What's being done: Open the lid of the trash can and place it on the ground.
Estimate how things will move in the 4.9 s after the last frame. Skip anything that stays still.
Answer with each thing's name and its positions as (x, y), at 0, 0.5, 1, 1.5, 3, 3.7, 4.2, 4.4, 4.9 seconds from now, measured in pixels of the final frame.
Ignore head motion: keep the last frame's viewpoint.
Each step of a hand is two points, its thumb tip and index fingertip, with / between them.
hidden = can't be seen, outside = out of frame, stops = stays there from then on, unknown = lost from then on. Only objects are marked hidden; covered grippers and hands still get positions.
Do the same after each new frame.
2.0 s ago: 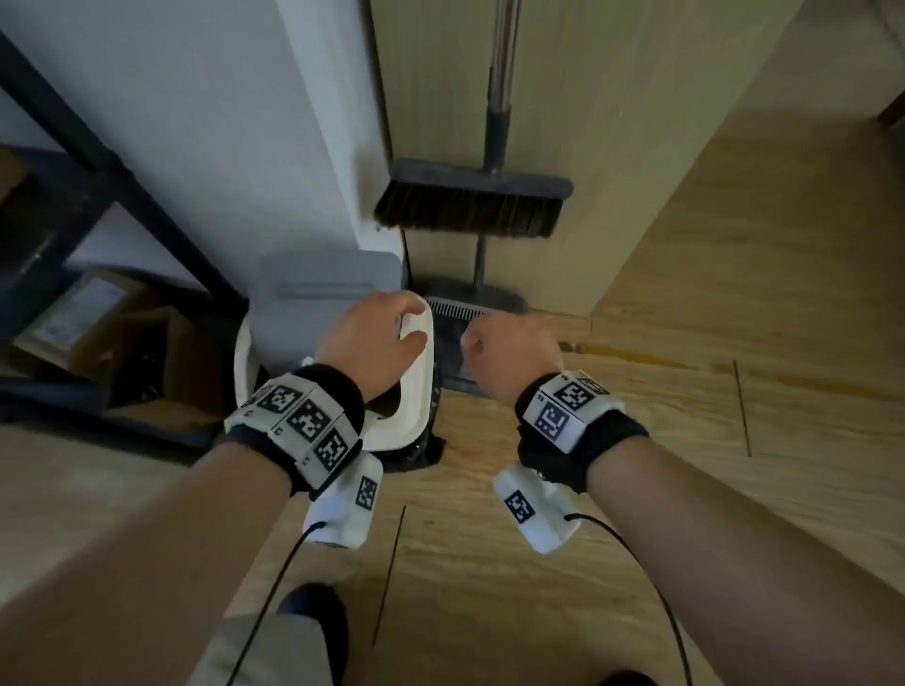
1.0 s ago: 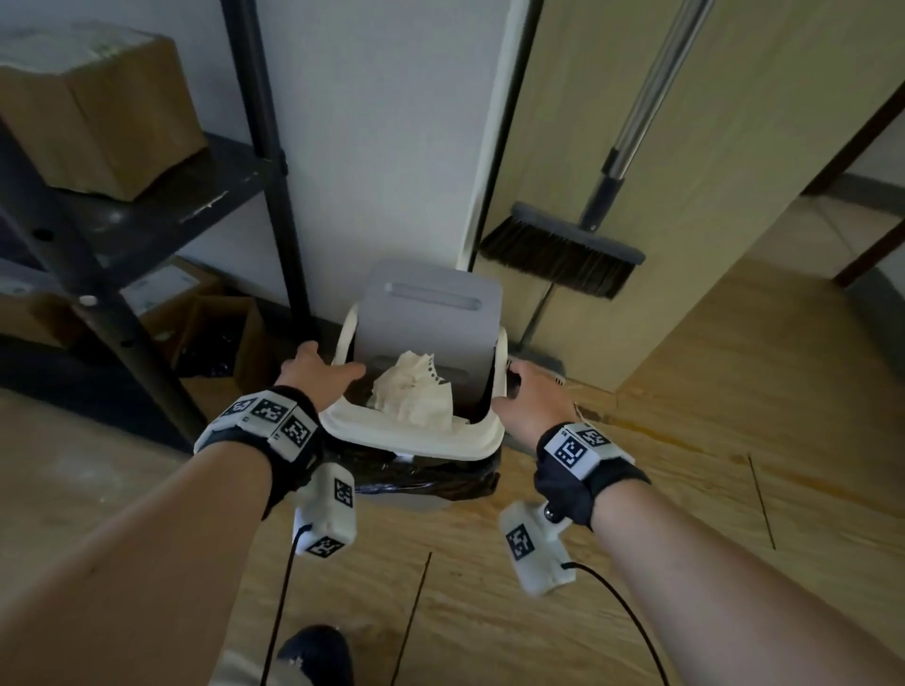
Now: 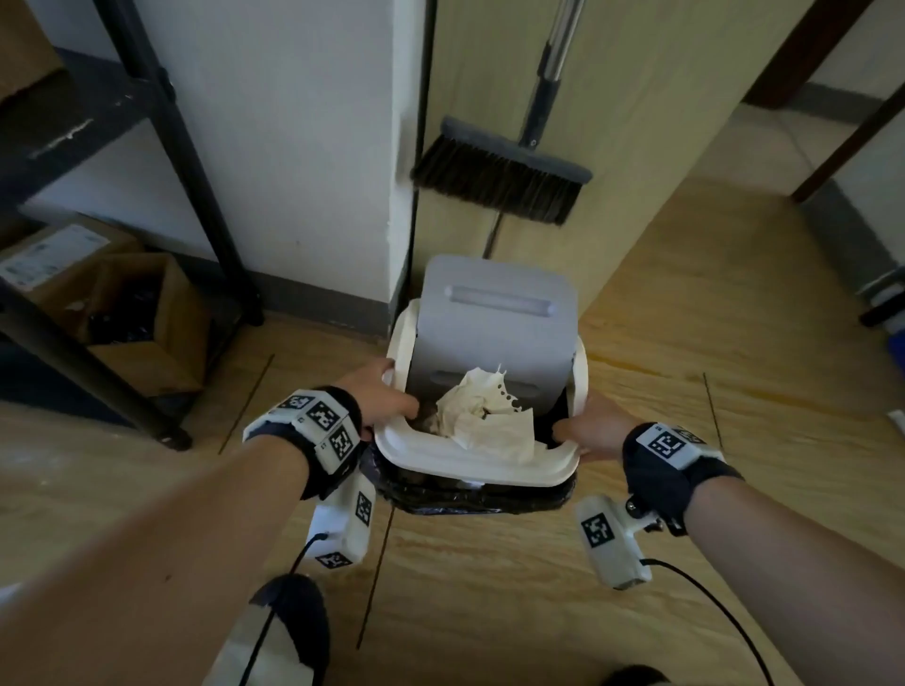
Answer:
gray plastic trash can: (478, 453) (564, 509) (559, 506) (529, 494) (533, 449) stops
gray swing lid with white frame: (489, 371) (595, 430) (588, 418) (550, 405) (552, 406) (554, 381) (645, 333) (735, 372) (832, 495)
filled black garbage bag: (475, 488) (547, 543) (544, 541) (520, 531) (540, 437) stops
crumpled white paper: (482, 414) (587, 471) (578, 462) (540, 446) (530, 452) (552, 486) stops
left hand: (423, 417)/(408, 375) (566, 452)/(508, 400) (556, 426)/(511, 386) (481, 423)/(469, 403) (477, 437)/(467, 398) (476, 392)/(456, 353) (550, 338)/(529, 310) (646, 362)/(605, 323) (763, 484)/(721, 427)
right hand: (557, 438)/(545, 420) (672, 495)/(672, 466) (663, 464)/(663, 440) (616, 463)/(615, 430) (566, 480)/(569, 470) (643, 395)/(670, 343) (732, 376)/(730, 378) (821, 433)/(824, 449) outside/(894, 567)

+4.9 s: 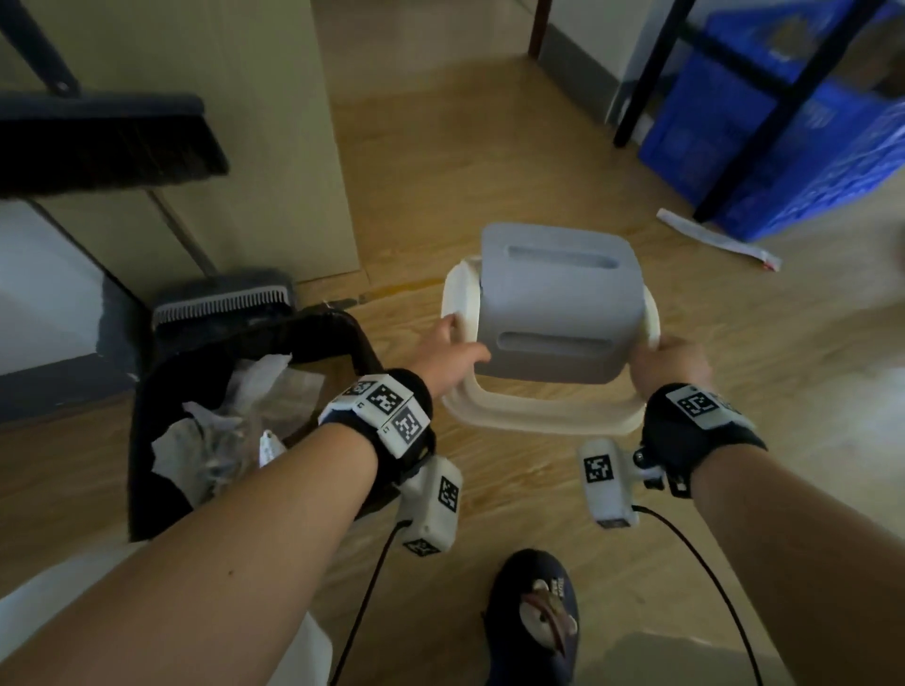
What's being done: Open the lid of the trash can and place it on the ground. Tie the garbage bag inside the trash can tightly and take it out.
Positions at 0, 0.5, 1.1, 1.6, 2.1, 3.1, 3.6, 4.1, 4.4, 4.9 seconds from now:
gray swing lid with white frame: (552, 325) (519, 388) (490, 437) stops
filled black garbage bag: (247, 421) (247, 421) (247, 421) (247, 421) (271, 440) (267, 445) (247, 457) (261, 452) (250, 456) (242, 461)
left hand: (491, 348)/(455, 309) (482, 396)/(454, 366) (430, 330)/(420, 306) (137, 380)/(147, 360) (141, 463)/(161, 464) (142, 482)/(151, 506) (110, 449)/(115, 449) (143, 488)/(144, 511) (115, 463)/(108, 495) (98, 478)/(90, 507)
right hand: (643, 352)/(637, 356) (581, 412)/(574, 415) (496, 351)/(492, 373) (370, 352)/(377, 354) (350, 361)/(377, 383) (350, 383)/(376, 397) (351, 388)/(368, 383) (362, 396)/(368, 389) (374, 383)/(379, 385) (373, 397)/(379, 404)

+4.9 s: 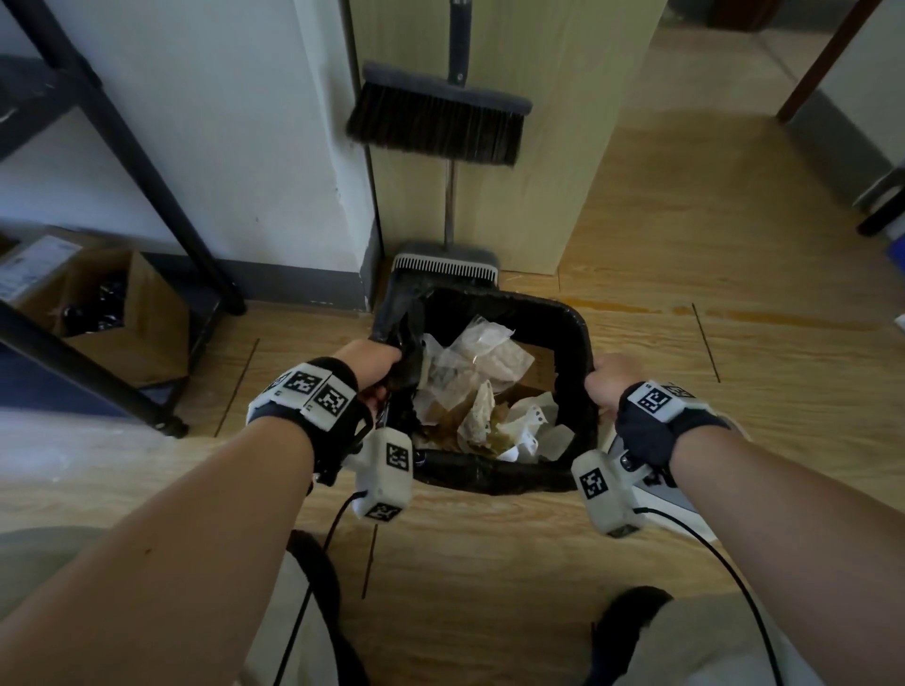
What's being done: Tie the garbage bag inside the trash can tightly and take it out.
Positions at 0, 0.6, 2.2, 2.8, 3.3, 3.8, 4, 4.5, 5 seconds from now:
filled black garbage bag: (488, 389) (483, 399) (485, 379) (489, 370) (489, 353) (495, 363) (493, 364) (502, 362) (500, 337)
left hand: (394, 359)/(391, 376) (371, 423)/(378, 435) (467, 327)/(467, 343) (404, 321)/(359, 286) (409, 282)/(407, 252) (365, 304)/(364, 267) (396, 321)/(348, 283) (404, 321)/(413, 333) (442, 195)/(458, 176)
right hand: (589, 383)/(584, 392) (588, 377)/(595, 394) (572, 407)/(563, 410) (575, 326)/(567, 317) (564, 297)/(551, 277) (609, 349)/(623, 339) (598, 302)/(606, 288) (593, 298)/(611, 271) (616, 217)/(576, 155)

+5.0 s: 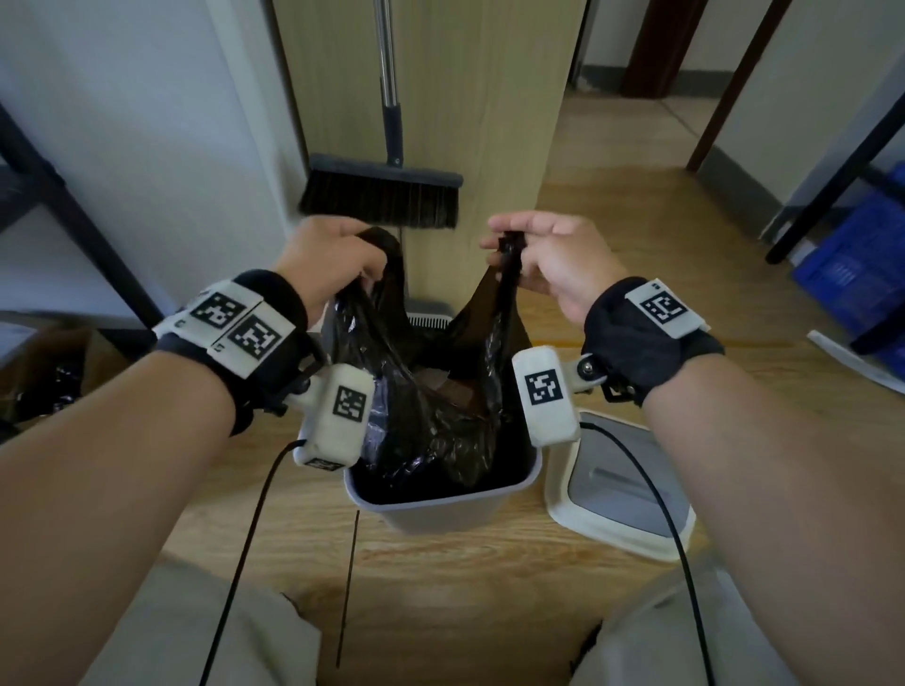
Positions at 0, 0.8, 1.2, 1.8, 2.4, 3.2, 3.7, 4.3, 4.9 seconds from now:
filled black garbage bag: (431, 389) (456, 389) (453, 391) (437, 396) (429, 399) (432, 406) (432, 403) (432, 415) (435, 421)
left hand: (379, 268)/(390, 254) (485, 312)/(487, 296) (469, 293)/(459, 301) (444, 309)/(445, 314) (424, 274)/(423, 293) (415, 297)/(417, 312) (410, 293)/(412, 308) (336, 335)/(332, 354) (308, 348)/(297, 363)
right hand: (527, 278)/(486, 231) (467, 268)/(446, 244) (465, 281)/(466, 282) (450, 297)/(451, 302) (432, 281)/(416, 310) (441, 318)/(427, 318) (438, 299)/(438, 310) (489, 332)/(493, 346) (550, 372)/(546, 386)

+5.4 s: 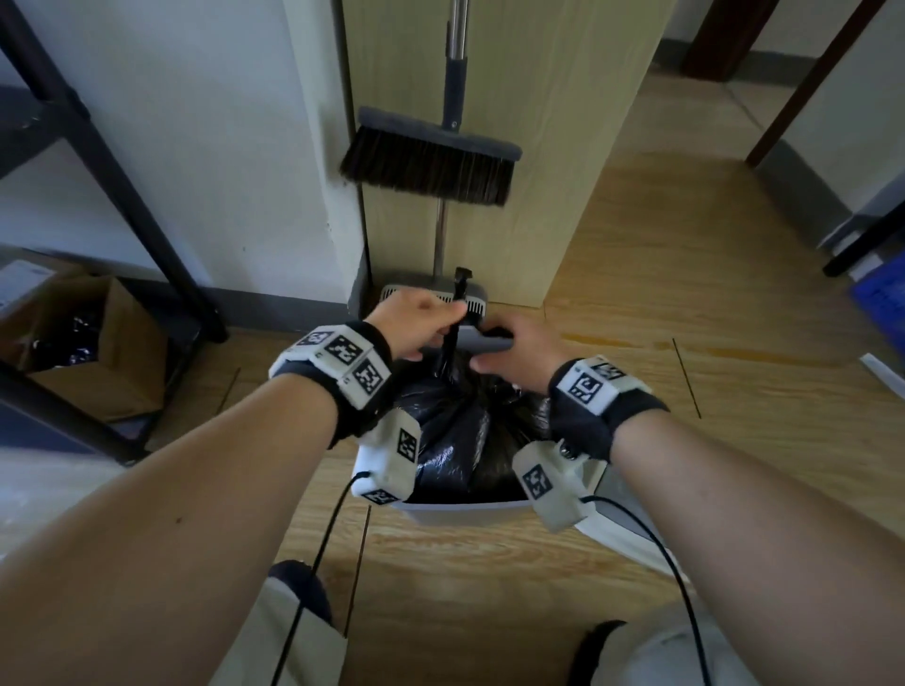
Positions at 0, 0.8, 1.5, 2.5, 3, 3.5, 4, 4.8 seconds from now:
filled black garbage bag: (471, 427) (467, 419) (481, 386) (504, 394) (500, 395) (493, 400) stops
left hand: (466, 304)/(460, 319) (446, 331)/(428, 346) (446, 244)/(460, 252) (543, 258)/(522, 298) (504, 252)/(512, 279) (500, 267)/(505, 287) (497, 271)/(484, 283) (501, 305)/(509, 294)
right hand: (469, 362)/(477, 329) (485, 374)/(473, 365) (547, 284)/(538, 267) (563, 221)/(551, 205) (565, 225)/(550, 242) (511, 303)/(493, 259) (492, 292)/(490, 291) (520, 287)/(509, 286)

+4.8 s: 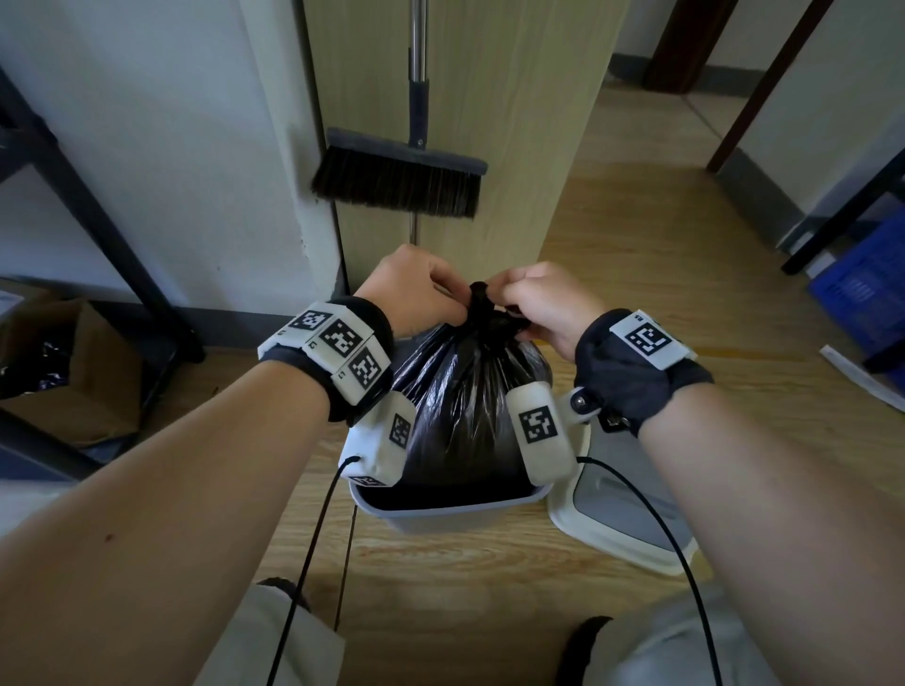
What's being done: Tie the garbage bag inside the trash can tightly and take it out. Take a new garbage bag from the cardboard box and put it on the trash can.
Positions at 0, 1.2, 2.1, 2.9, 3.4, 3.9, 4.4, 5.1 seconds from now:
filled black garbage bag: (460, 403) (453, 417) (528, 213) (508, 327) (516, 338) (539, 320) stops
left hand: (467, 313)/(474, 301) (446, 320)/(444, 322) (504, 141)/(497, 120) (489, 270)/(490, 252) (485, 279)/(484, 263) (416, 244)/(411, 220) (158, 300)/(157, 280) (95, 361)/(71, 378)
right hand: (485, 294)/(475, 294) (466, 361)/(474, 371) (586, 76)/(580, 94) (521, 276)/(521, 252) (546, 273)/(536, 259) (462, 236)/(449, 224) (222, 288)/(207, 297) (110, 360)/(102, 372)

